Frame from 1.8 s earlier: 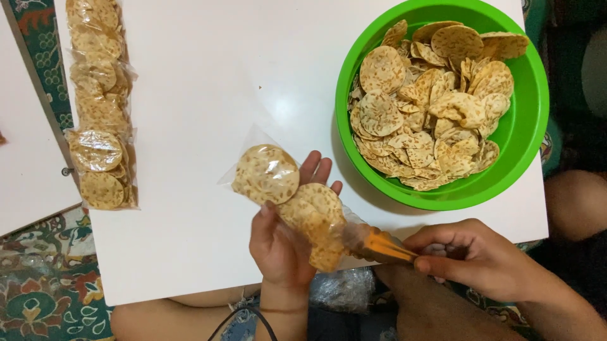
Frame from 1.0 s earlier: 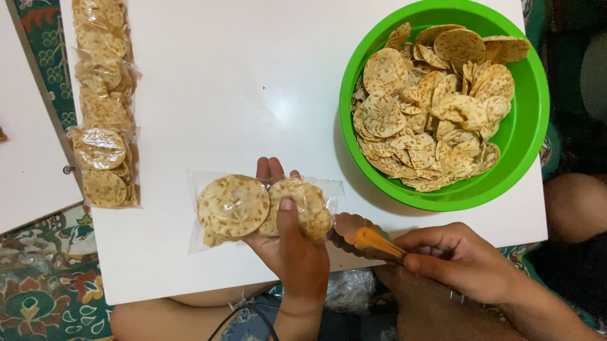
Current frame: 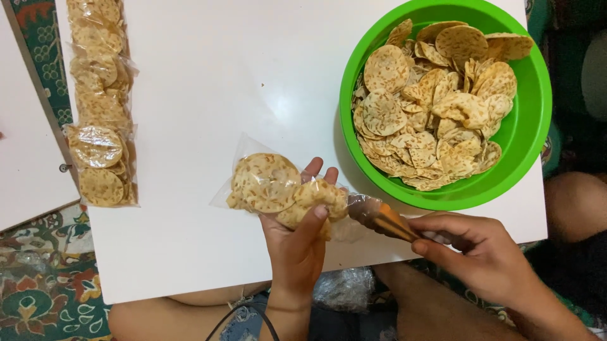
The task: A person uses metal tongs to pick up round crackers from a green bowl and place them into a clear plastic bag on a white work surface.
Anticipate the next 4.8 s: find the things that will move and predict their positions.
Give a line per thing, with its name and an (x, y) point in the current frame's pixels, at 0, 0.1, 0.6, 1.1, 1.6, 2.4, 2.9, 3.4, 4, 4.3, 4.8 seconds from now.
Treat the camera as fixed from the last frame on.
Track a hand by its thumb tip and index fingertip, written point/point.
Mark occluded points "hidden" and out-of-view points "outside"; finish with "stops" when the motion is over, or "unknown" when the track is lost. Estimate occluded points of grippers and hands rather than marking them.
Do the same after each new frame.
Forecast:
metal tongs: (384, 220) (383, 218) (380, 220) (382, 222) (381, 236) (380, 231) (380, 235) (383, 232) (478, 184) (495, 173) (495, 157)
clear plastic bag of crackers: (287, 192) (289, 193) (285, 191) (285, 188) (291, 191) (301, 193) (301, 191) (294, 191) (267, 192) (270, 194) (278, 199)
irregular golden cracker: (320, 201) (320, 201) (318, 195) (321, 191) (326, 194) (335, 194) (334, 194) (323, 191) (288, 191) (289, 194) (303, 199)
left hand: (321, 214)/(276, 163) (317, 212)/(278, 165) (321, 215)/(270, 163) (304, 207)/(267, 158) (306, 208)/(265, 160) (325, 212)/(286, 164) (327, 212)/(283, 167) (316, 208)/(272, 163) (273, 214)/(251, 161) (256, 211)/(254, 162) (258, 213)/(269, 164)
right hand: (421, 253)/(407, 229) (416, 251)/(405, 232) (415, 256)/(401, 231) (420, 260)/(405, 229) (419, 268)/(403, 239) (411, 263)/(397, 239) (409, 266)/(395, 242) (422, 267)/(406, 238) (508, 224)/(503, 189) (517, 213)/(525, 174) (497, 183)/(528, 144)

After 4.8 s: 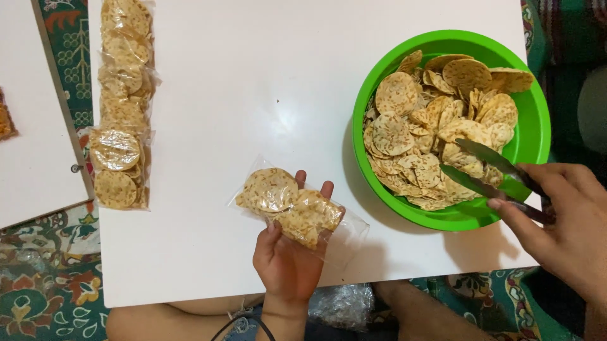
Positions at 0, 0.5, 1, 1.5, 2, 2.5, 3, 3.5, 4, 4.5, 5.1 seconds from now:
metal tongs: (498, 182) (486, 158) (491, 105) (509, 146) (517, 162) (474, 189) (475, 182) (457, 176) (485, 197) (493, 172) (477, 172)
irregular golden cracker: (319, 211) (325, 212) (327, 214) (306, 204) (312, 203) (312, 204) (312, 203) (312, 202) (316, 202) (317, 203) (321, 204)
curled speckled cracker: hidden hidden (481, 102) (454, 121) (461, 137) (479, 129) stops
left hand: (276, 222)/(287, 177) (281, 220)/(295, 179) (284, 222)/(299, 179) (267, 221)/(273, 173) (266, 221)/(275, 170) (266, 221)/(276, 172) (267, 222)/(274, 170) (265, 223)/(274, 169) (266, 222)/(277, 171) (268, 223)/(279, 171) (272, 223)/(282, 170)
right hand: (500, 207)/(529, 171) (495, 179)/(516, 141) (491, 121)/(509, 95) (532, 177)/(535, 150) (538, 193)/(554, 166) (488, 212)/(494, 172) (490, 206)/(497, 168) (475, 189)/(480, 167) (500, 218)/(506, 186) (509, 195)/(512, 155) (487, 194)/(496, 160)

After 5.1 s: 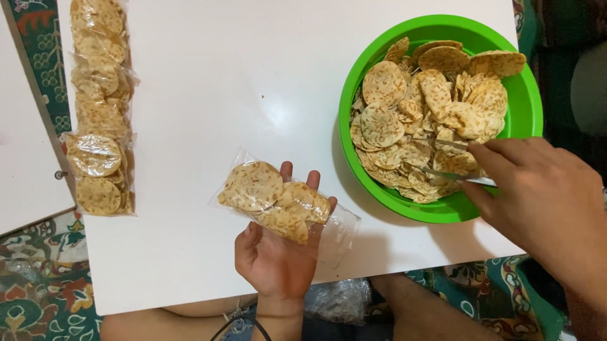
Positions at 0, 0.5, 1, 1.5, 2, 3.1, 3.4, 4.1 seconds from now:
metal tongs: (463, 162) (440, 177) (444, 154) (456, 169) (467, 165) (399, 243) (385, 247) (382, 229)
broken triangular cracker piece: hidden hidden hidden hidden (424, 157) (350, 236) (338, 240) (338, 209)
left hand: (255, 225)/(264, 170) (251, 225)/(261, 170) (246, 225)/(258, 170) (245, 224)/(257, 170) (249, 225)/(261, 169) (244, 231)/(253, 173) (268, 229)/(277, 172) (333, 227)/(263, 181)
right hand: (473, 184)/(482, 149) (461, 190)/(464, 184) (456, 168)/(463, 162) (473, 183)/(482, 165) (476, 181)/(496, 167) (427, 266)/(419, 256) (411, 271)/(408, 266) (405, 256)/(403, 249)

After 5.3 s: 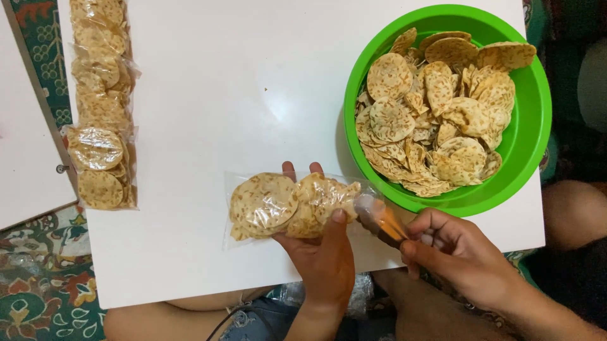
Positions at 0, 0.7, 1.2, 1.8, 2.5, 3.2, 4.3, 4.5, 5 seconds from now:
metal tongs: (385, 223) (382, 231) (384, 233) (382, 228) (378, 228) (379, 227) (395, 233) stops
broken triangular cracker piece: (337, 199) (331, 204) (331, 213) (330, 209) (323, 205) (331, 203) (325, 204) (326, 204) (329, 207)
left hand: (342, 220)/(265, 188) (345, 222)/(264, 183) (338, 225)/(272, 176) (306, 213)/(272, 167) (287, 216)/(281, 166) (305, 210)/(291, 167) (289, 203)/(288, 164) (292, 204)/(287, 163) (302, 206)/(300, 164)
right hand: (408, 251)/(404, 245) (407, 263)/(405, 252) (413, 263)/(411, 259) (409, 257)/(412, 250) (402, 257)/(403, 249) (403, 259)/(405, 249) (424, 267)/(427, 255) (420, 263)/(422, 252) (418, 264)/(420, 250)

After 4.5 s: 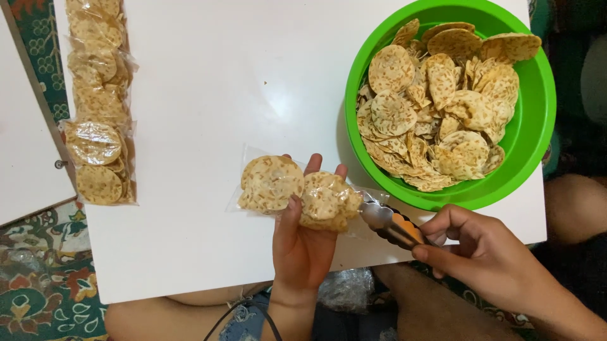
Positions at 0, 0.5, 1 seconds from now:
metal tongs: (396, 227) (395, 227) (384, 246)
left hand: (293, 200)/(289, 158) (304, 202)/(301, 159) (299, 199)/(297, 156)
right hand: (423, 259)/(425, 248) (421, 260)/(423, 247) (411, 275)/(412, 264)

